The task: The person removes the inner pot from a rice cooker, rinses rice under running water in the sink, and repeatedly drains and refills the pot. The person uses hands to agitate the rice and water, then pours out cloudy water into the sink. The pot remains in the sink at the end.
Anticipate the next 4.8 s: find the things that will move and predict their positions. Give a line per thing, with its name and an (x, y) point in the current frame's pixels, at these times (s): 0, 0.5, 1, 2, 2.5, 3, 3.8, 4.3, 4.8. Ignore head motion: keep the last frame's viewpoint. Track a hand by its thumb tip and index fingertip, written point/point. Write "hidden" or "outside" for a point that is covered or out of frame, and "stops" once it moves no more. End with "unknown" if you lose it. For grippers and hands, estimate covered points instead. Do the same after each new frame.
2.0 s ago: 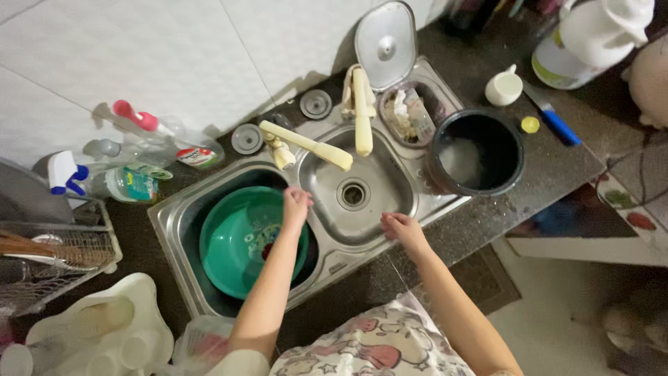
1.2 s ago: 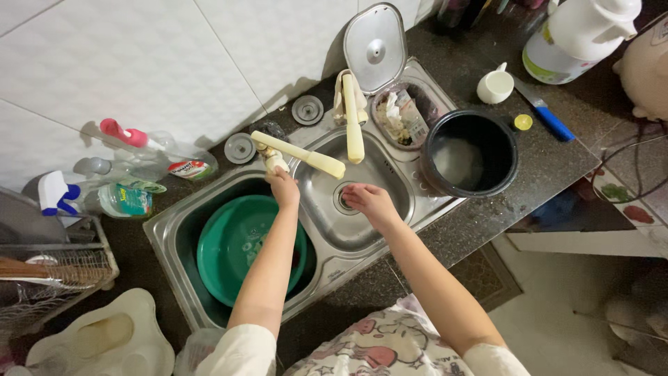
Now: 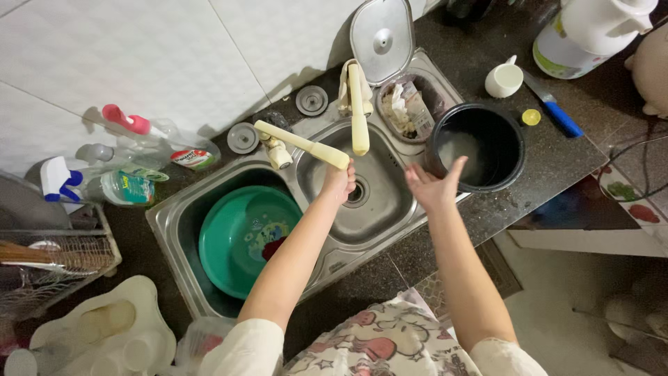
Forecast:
black rice cooker inner pot: (476, 147) (459, 151) (403, 161) (369, 173) (359, 194) (338, 204) (358, 183) (366, 183) (371, 169)
left hand: (348, 158)/(350, 165) (342, 169)/(342, 187) (341, 178)/(350, 179) (319, 185)/(317, 174) (322, 214)/(345, 212) (310, 219)/(293, 196) (330, 197)/(315, 185) (337, 193)/(319, 181) (358, 172)/(338, 148)
right hand: (458, 164)/(423, 174) (440, 187)/(442, 181) (418, 192)/(445, 179) (400, 193)/(400, 188) (395, 200)/(409, 208) (374, 214)/(382, 217) (425, 205)/(422, 199) (441, 207)/(436, 201) (450, 212)/(444, 206)

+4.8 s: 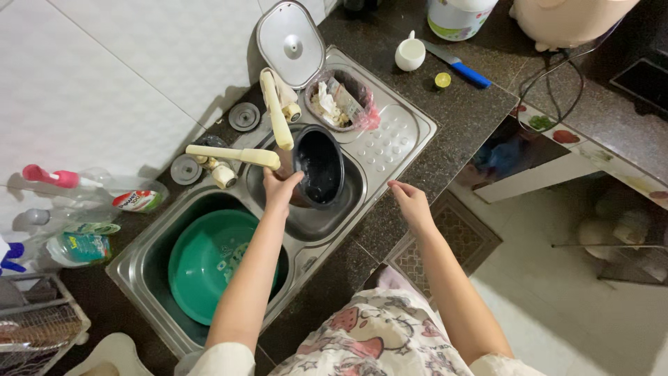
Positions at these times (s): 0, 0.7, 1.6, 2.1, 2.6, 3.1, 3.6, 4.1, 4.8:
black rice cooker inner pot: (311, 167) (292, 169) (317, 187) (322, 190) (317, 188) (300, 185) (292, 194) (302, 191) (311, 188)
left hand: (301, 173)/(279, 157) (307, 185)/(280, 154) (275, 207)/(267, 187) (291, 198)/(272, 177) (281, 197)/(265, 180) (265, 205)/(248, 190) (253, 208)/(247, 194) (224, 187)/(226, 184) (223, 195)/(238, 178)
right hand: (394, 187)/(390, 183) (383, 184)/(377, 182) (292, 191)/(297, 167) (302, 198)/(318, 173) (297, 205)/(300, 180) (288, 211)/(286, 184) (318, 187)/(324, 173) (331, 202)/(332, 194) (338, 203)/(340, 196)

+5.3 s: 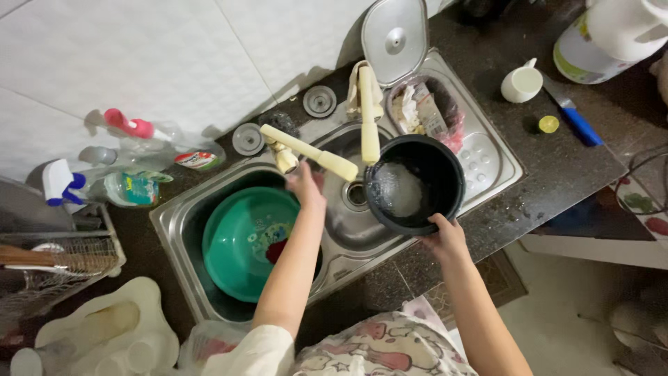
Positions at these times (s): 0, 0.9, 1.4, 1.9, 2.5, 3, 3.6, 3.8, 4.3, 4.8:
black rice cooker inner pot: (414, 184) (510, 165) (545, 188) (573, 179) (562, 172) (567, 174) (574, 169) (573, 170) (576, 171) (567, 175)
steel wool scrubber: (278, 122) (370, 143) (545, 159) (587, 184) (557, 170) (566, 169) (526, 165) (528, 166) (534, 160) (541, 155)
left hand: (307, 163)/(306, 171) (368, 154)/(365, 137) (520, 182)/(539, 172) (555, 167)/(567, 162) (521, 157)/(533, 140) (520, 154)/(528, 132) (533, 146)/(533, 129) (533, 146)/(532, 130) (535, 144)/(535, 128) (529, 145)/(530, 130)
right hand: (433, 216)/(435, 212) (542, 192)/(542, 188) (589, 202)/(577, 206) (610, 179)/(598, 192) (541, 186)/(528, 170) (545, 180)/(547, 170) (517, 192)/(509, 186) (519, 191)/(509, 182) (523, 207)/(522, 207) (526, 172)/(522, 170)

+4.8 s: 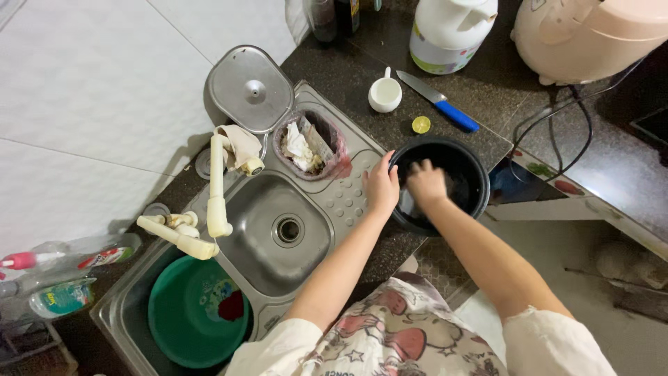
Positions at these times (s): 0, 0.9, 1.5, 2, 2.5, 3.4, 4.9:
steel wool scrubber: (417, 167) (409, 184) (426, 175) (441, 167) (409, 188) (416, 167) (429, 168)
left hand: (395, 166)/(392, 150) (403, 162)/(397, 152) (409, 162)/(401, 157) (410, 162)/(402, 150) (408, 155)/(407, 139) (404, 165)/(406, 145) (406, 166)/(408, 146)
right hand: (418, 182)/(416, 179) (408, 200)/(402, 193) (435, 215)/(432, 214) (429, 162)/(435, 163) (401, 196)/(398, 182) (412, 183)/(413, 174) (427, 183)/(423, 175)

